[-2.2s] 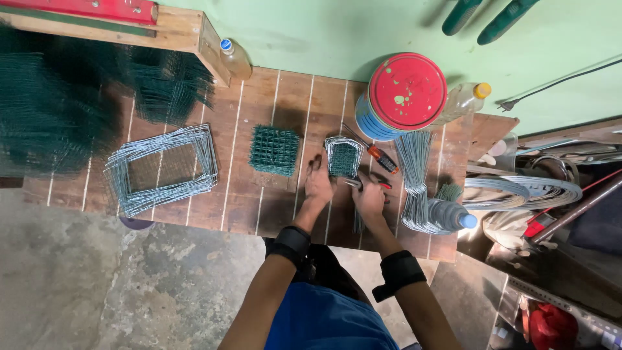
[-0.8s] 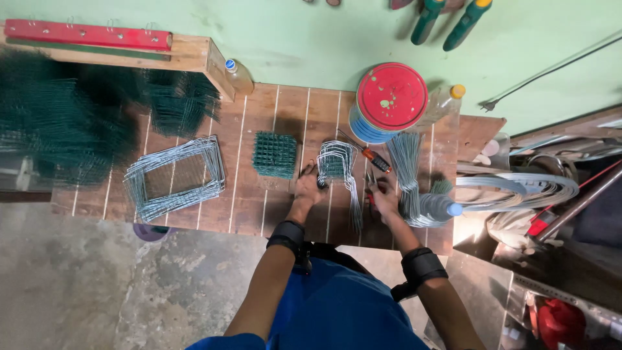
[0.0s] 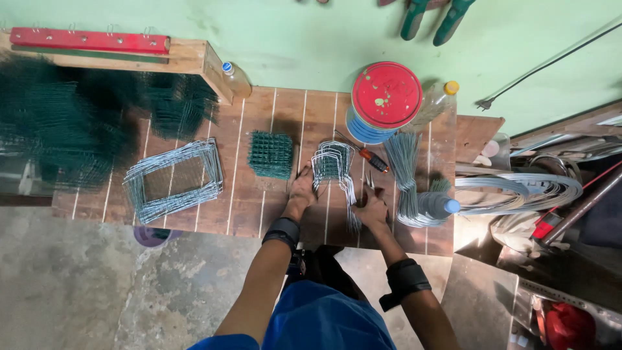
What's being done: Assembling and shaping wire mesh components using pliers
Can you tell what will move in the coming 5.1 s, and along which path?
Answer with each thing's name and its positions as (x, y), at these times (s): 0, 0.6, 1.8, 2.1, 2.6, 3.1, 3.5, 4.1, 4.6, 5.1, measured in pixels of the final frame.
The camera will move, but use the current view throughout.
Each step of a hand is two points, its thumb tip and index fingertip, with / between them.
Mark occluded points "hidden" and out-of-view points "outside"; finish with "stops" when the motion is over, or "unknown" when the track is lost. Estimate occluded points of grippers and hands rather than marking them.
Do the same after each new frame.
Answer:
bent silver wire frame: hidden hidden (430, 228) (430, 228) (421, 220) (421, 233) (415, 240) (342, 208) (239, 150) (207, 147)
left hand: (319, 196)/(310, 163) (328, 216)/(309, 186) (422, 220)/(425, 216) (418, 220)/(421, 213) (415, 218)/(411, 208) (411, 222)/(409, 218) (404, 230)/(402, 216) (339, 195)/(336, 176) (237, 146)/(234, 125) (208, 145)/(207, 126)
right hand: (350, 208)/(365, 185) (361, 217)/(374, 202) (434, 222)/(434, 216) (429, 223)/(429, 216) (428, 216)/(429, 214) (436, 241)/(437, 235) (440, 261)/(439, 255) (380, 215)/(372, 207) (295, 173)/(299, 124) (282, 166)/(284, 118)

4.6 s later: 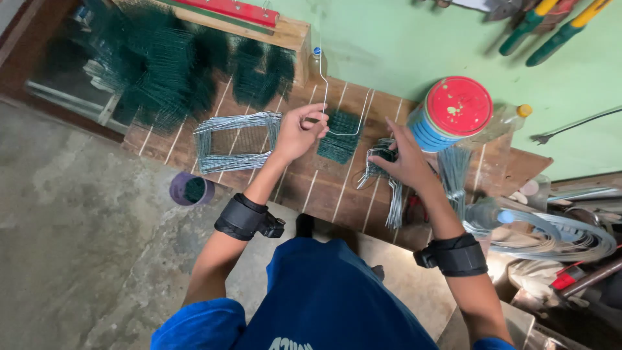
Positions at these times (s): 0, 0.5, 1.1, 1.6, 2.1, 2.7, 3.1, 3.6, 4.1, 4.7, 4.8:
bent silver wire frame: (328, 126) (297, 118) (297, 119) (295, 120) (292, 119) (286, 117) (290, 106) (299, 87) (325, 105) (326, 111) (326, 113)
green wire mesh square: hidden hidden (368, 153) (368, 143) (369, 136) (368, 129) (374, 109) (389, 56) (387, 72) (368, 99) (361, 105)
left hand: (324, 123)/(326, 105) (294, 119)/(297, 102) (295, 120)/(301, 104) (292, 118)/(297, 103) (289, 118)/(294, 102) (284, 116)/(288, 100) (285, 104)/(290, 88) (300, 88)/(304, 67) (328, 107)/(335, 84) (328, 108)/(339, 87) (328, 109)/(339, 88)
right hand: (371, 159)/(387, 117) (349, 154)/(362, 112) (350, 152)/(359, 113) (352, 143)/(361, 118) (356, 138)/(362, 117) (359, 137)/(367, 108) (363, 121)/(370, 103) (392, 106)/(390, 99) (393, 124)/(394, 107) (374, 128)/(403, 101) (371, 130)/(399, 103)

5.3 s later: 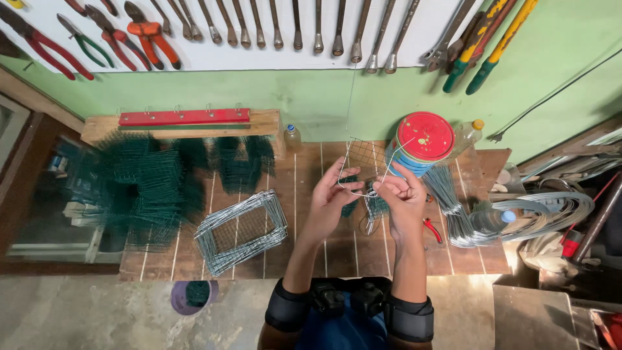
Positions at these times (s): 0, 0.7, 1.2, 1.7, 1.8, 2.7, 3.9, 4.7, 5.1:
bent silver wire frame: (341, 182) (296, 186) (305, 182) (312, 189) (312, 188) (318, 187) (304, 183) (306, 191) (301, 191)
green wire mesh square: (364, 165) (321, 162) (329, 167) (334, 172) (334, 172) (342, 168) (327, 170) (328, 178) (324, 178)
left hand: (350, 191)/(344, 159) (314, 181)/(303, 164) (327, 182)/(316, 156) (344, 190)/(326, 157) (345, 192)/(329, 159) (356, 195)/(339, 153) (340, 197)/(325, 165) stops
right hand: (378, 187)/(392, 164) (336, 182)/(348, 157) (360, 171)/(360, 159) (363, 171)/(361, 165) (364, 170)/(361, 165) (371, 167)/(368, 166) (357, 171)/(355, 169) (355, 174)/(352, 172) (360, 173)/(353, 172)

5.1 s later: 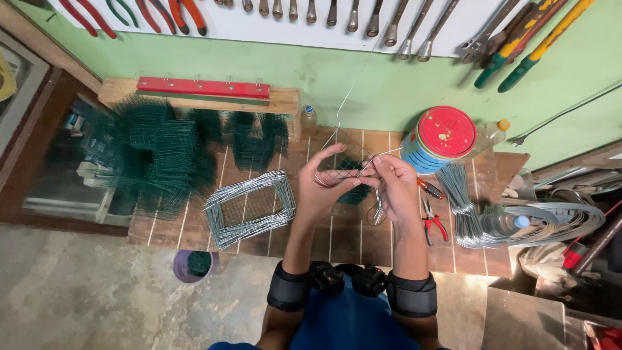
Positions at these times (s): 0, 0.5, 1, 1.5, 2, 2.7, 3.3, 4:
bent silver wire frame: (317, 174) (324, 174) (324, 176) (330, 170) (328, 176) (325, 181) (335, 183) (336, 183)
green wire mesh square: (342, 162) (349, 157) (353, 158) (358, 154) (355, 159) (353, 170) (363, 172) (366, 171)
left hand: (355, 181)/(343, 147) (362, 180)/(355, 153) (361, 183)/(358, 152) (365, 180)/(363, 150) (364, 184)/(358, 149) (362, 199)/(356, 151) (369, 201)/(368, 155) (372, 203)/(369, 156)
right hand: (380, 162)/(373, 160) (388, 158)/(380, 150) (393, 156)/(386, 152) (396, 157)/(389, 151) (392, 158)/(385, 153) (399, 177)/(394, 168) (410, 190)/(407, 182) (416, 184)/(436, 162)

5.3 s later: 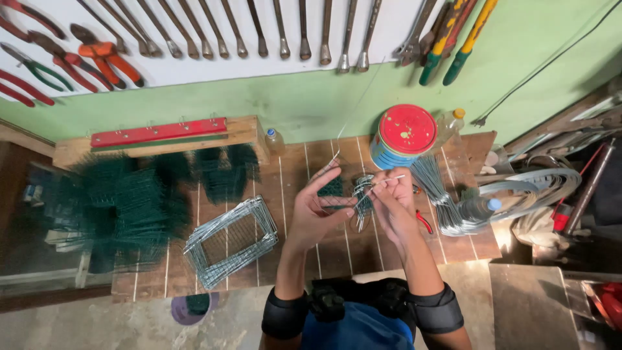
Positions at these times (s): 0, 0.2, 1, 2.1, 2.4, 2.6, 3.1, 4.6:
red-handled pliers: (421, 219) (419, 216) (414, 212) (395, 207) (404, 210) (411, 212) (413, 214) (418, 226)
bent silver wire frame: (314, 197) (311, 198) (325, 204) (330, 211) (337, 210) (342, 211) (346, 217) (373, 225)
green wire mesh square: (339, 183) (333, 182) (340, 185) (358, 198) (367, 199) (373, 200) (377, 207) (398, 219)
left hand: (347, 212)/(338, 169) (345, 212)/(332, 169) (354, 206)/(333, 168) (361, 224)/(355, 180) (369, 224)/(364, 179) (375, 229)/(370, 179) (377, 235)/(373, 187) (397, 239)/(401, 212)
right hand: (378, 189)/(391, 176) (389, 188)/(387, 177) (407, 217)/(416, 199) (392, 204)/(389, 196) (400, 207)/(397, 198) (407, 210)/(407, 206) (409, 217)/(410, 213) (423, 211)/(412, 227)

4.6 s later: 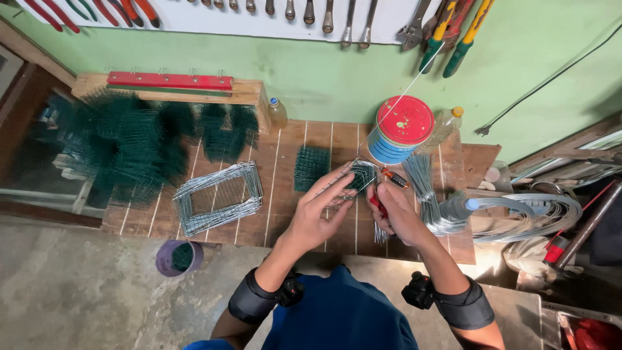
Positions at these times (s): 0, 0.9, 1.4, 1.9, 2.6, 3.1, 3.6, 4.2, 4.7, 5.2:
red-handled pliers: (376, 200) (387, 198) (395, 203) (396, 189) (416, 191) (422, 191) (421, 193) (400, 184) (374, 170) (338, 159)
bent silver wire frame: (330, 188) (343, 183) (353, 192) (349, 182) (341, 192) (350, 198) (355, 205) (333, 194) (290, 169) (263, 167)
green wire mesh square: (350, 182) (363, 180) (373, 188) (368, 182) (369, 189) (376, 195) (382, 201) (360, 185) (314, 153) (283, 161)
left hand: (347, 203)/(353, 173) (358, 200)/(367, 170) (369, 208)/(379, 179) (368, 203)/(371, 170) (370, 218)/(367, 168) (375, 228)/(378, 174) (378, 234)/(386, 178) (358, 221)/(359, 164) (320, 187)/(314, 135) (264, 155)/(269, 129)
right hand: (383, 186)/(372, 202) (391, 183)/(372, 185) (400, 189)/(388, 200) (398, 190)/(387, 192) (404, 205)/(407, 190) (409, 217)/(414, 191) (409, 217)/(415, 194) (385, 196)/(391, 168) (370, 168)/(366, 163) (324, 153)/(322, 158)

